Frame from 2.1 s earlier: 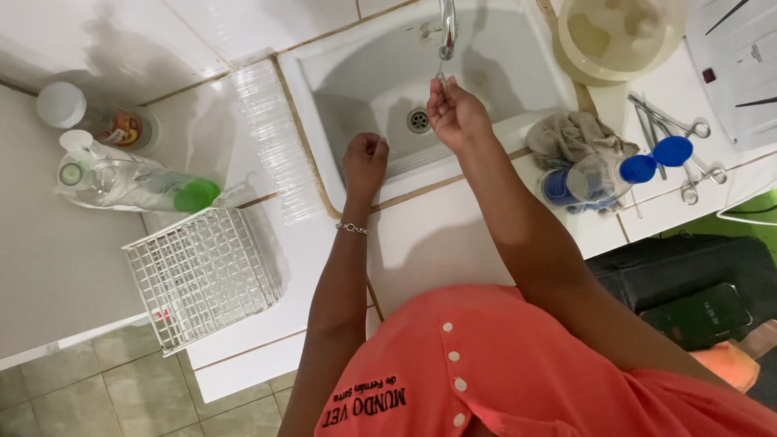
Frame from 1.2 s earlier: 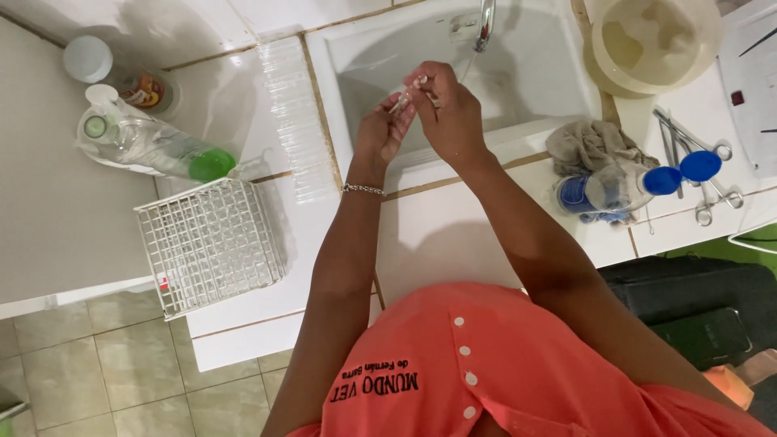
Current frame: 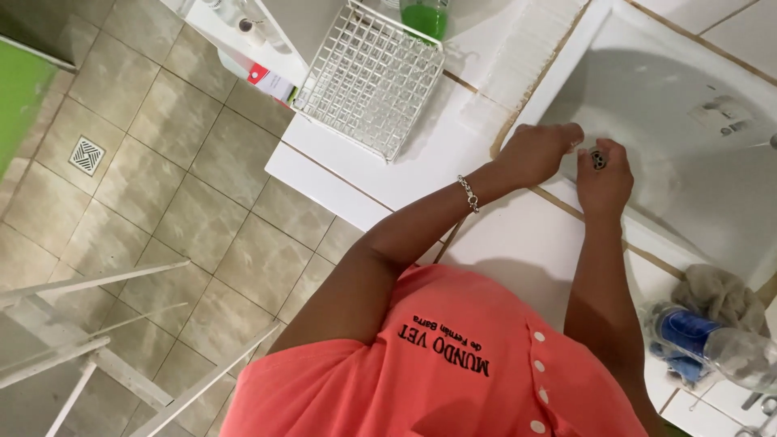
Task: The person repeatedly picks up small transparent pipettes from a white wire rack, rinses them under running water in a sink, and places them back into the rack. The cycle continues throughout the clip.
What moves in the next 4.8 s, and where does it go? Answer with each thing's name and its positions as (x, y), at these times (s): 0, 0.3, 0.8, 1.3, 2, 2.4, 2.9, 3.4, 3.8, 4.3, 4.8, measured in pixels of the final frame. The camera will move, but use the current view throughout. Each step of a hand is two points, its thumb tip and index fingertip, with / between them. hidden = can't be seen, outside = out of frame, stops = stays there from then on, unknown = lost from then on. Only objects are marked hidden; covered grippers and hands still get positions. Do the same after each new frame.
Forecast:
small clear tube: (573, 143) (556, 131) (378, 20) (389, 28) hidden hidden hidden hidden hidden hidden hidden
small clear tube: hidden hidden hidden hidden hidden hidden hidden (662, 158) (679, 167) (674, 168) (692, 150)
left hand: (565, 150)/(577, 142) (552, 138)/(556, 131) (371, 19)/(374, 10) (391, 29)/(390, 17) (443, 45)/(445, 30) (540, 75)/(500, 31) (532, 76)/(494, 21) (684, 152)/(631, 133) (650, 163)/(625, 156) (678, 177)/(668, 159) (696, 115)/(690, 127)
right hand: (583, 148)/(602, 140) (583, 153)/(589, 151) (580, 159)/(580, 155) (582, 160)/(579, 157) (583, 162)/(578, 159) (583, 158)/(577, 159) (584, 158)/(580, 155) (655, 161)/(665, 151) (682, 164)/(690, 161) (680, 172)/(688, 164) (716, 191)/(726, 177)

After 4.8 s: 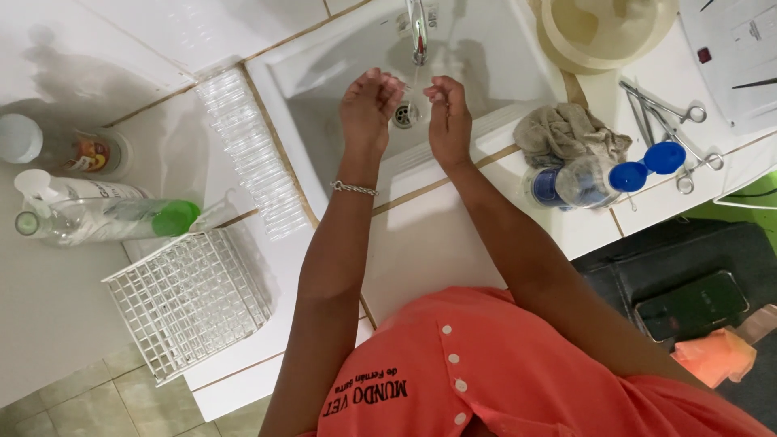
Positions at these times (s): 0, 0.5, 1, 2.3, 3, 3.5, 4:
small clear tube: (403, 85) (409, 86) (410, 87) (415, 71) (381, 104) (361, 117) (333, 138)
left hand: (374, 69)/(382, 77) (401, 78)/(404, 80) (408, 84)/(409, 82) (420, 77)/(400, 48) (377, 98)/(377, 88) (350, 121)/(358, 110) (350, 156)/(321, 135)
right hand: (442, 95)/(435, 81) (445, 95)/(434, 87) (444, 94)/(434, 87) (446, 94)/(434, 89) (437, 99)/(427, 94) (362, 112)/(356, 103) (330, 129)/(336, 124)

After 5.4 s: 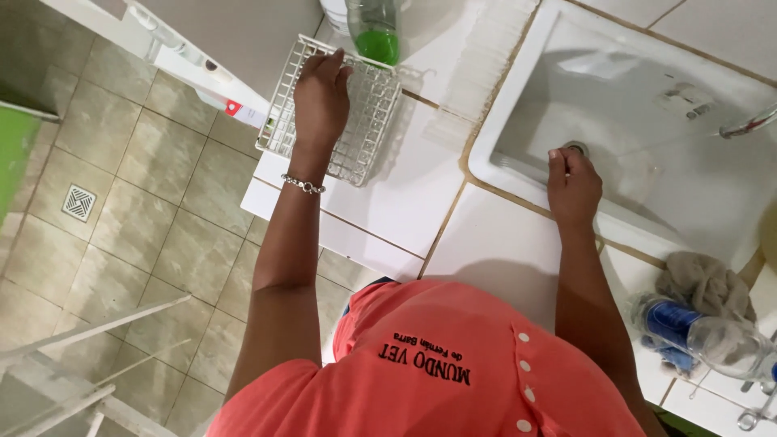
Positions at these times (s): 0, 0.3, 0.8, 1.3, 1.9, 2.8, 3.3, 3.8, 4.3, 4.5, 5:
small clear tube: hidden hidden hidden hidden hidden (648, 142) (653, 160) (657, 161) (661, 153) (644, 148) (643, 148)
left hand: (347, 69)/(340, 49) (346, 75)/(346, 59) (535, 19)/outside (528, 8)/outside (546, 2)/outside (662, 137)/(639, 135) (632, 164)/(614, 173) (624, 167)/(619, 172) (663, 129)/(659, 140) (644, 136)/(650, 147) (645, 144)/(642, 135)
right hand: (557, 154)/(554, 159) (560, 155)/(555, 160) (577, 153)/(564, 156) (581, 148)/(568, 163) (583, 149)/(569, 163) (650, 158)/(687, 156) (651, 158)/(661, 154) (654, 158)/(663, 155) (698, 180)/(710, 172) (702, 186)/(706, 177) (706, 183)/(701, 175)

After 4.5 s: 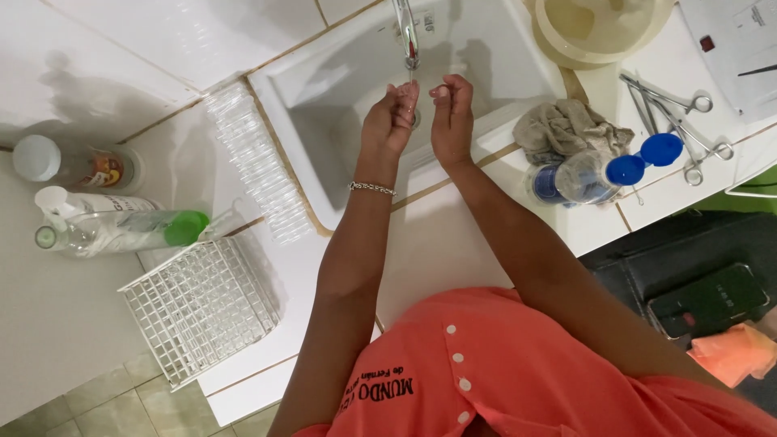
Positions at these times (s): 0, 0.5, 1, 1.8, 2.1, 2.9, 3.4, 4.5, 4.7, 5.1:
small clear tube: (404, 92) (404, 93) (411, 90) (409, 77) (410, 78) (401, 95) (406, 89) (409, 87) (404, 87) (393, 82)
left hand: (395, 86)/(407, 87) (400, 90)/(395, 85) (404, 81)/(415, 86) (413, 83)/(411, 77) (414, 82)/(411, 73) (393, 89)/(398, 87) (401, 83)/(402, 81) (409, 88)/(405, 83) (407, 95)/(392, 75) (401, 109)/(406, 89)
right hand: (446, 90)/(444, 80) (444, 88)/(439, 83) (443, 90)/(439, 85) (441, 89)/(435, 86) (441, 90)/(434, 86) (441, 91)/(434, 89) (439, 90)/(431, 88) (409, 105)/(409, 99) stops

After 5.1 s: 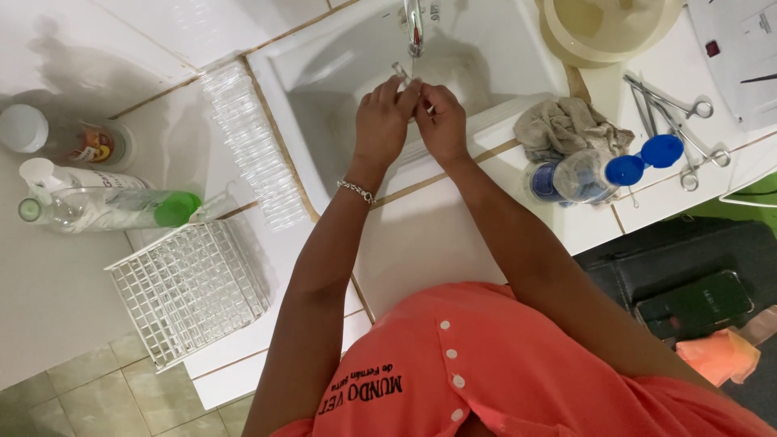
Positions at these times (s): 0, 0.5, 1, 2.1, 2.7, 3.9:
small clear tube: (402, 74) (333, 31) (344, 82) (239, 219) (123, 287) hidden
left hand: (407, 101)/(414, 81) (344, 44)/(345, 30) (345, 86)/(346, 78) (248, 224)/(232, 213) (128, 292)/(113, 282) (144, 267)/(139, 258)
right hand: (418, 101)/(411, 92) (414, 100)/(410, 91) (412, 102)/(408, 95) (412, 106)/(406, 106) stops

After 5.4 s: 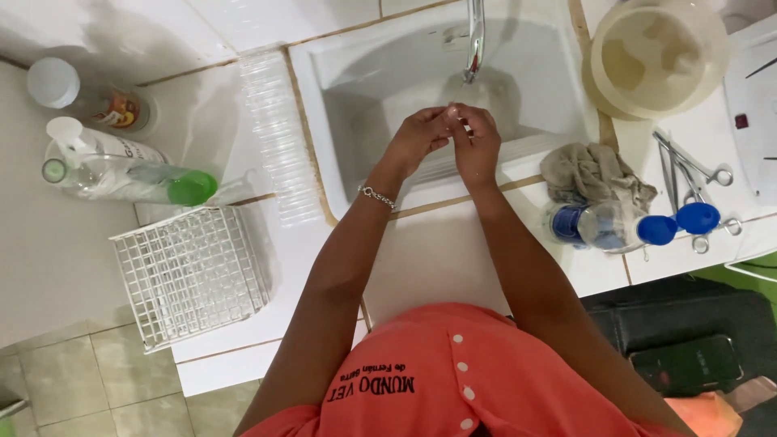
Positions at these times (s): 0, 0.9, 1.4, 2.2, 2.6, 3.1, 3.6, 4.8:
small clear tube: (453, 113) (452, 110) (448, 107) (423, 137) (386, 75) (414, 82) (445, 97) (390, 145)
left hand: (458, 107)/(451, 110) (422, 139)/(427, 143) (410, 144)/(415, 126) (419, 143)/(422, 130) (364, 75)/(376, 59) (405, 87)/(410, 78) (438, 99)/(439, 93) (389, 150)/(395, 140)
right hand: (453, 114)/(450, 106) (446, 114)/(450, 98) (443, 113)/(449, 98) (424, 125)/(426, 121) (457, 125)/(459, 122) (465, 128)/(462, 126) (465, 129)/(461, 129) (460, 122)/(454, 123)

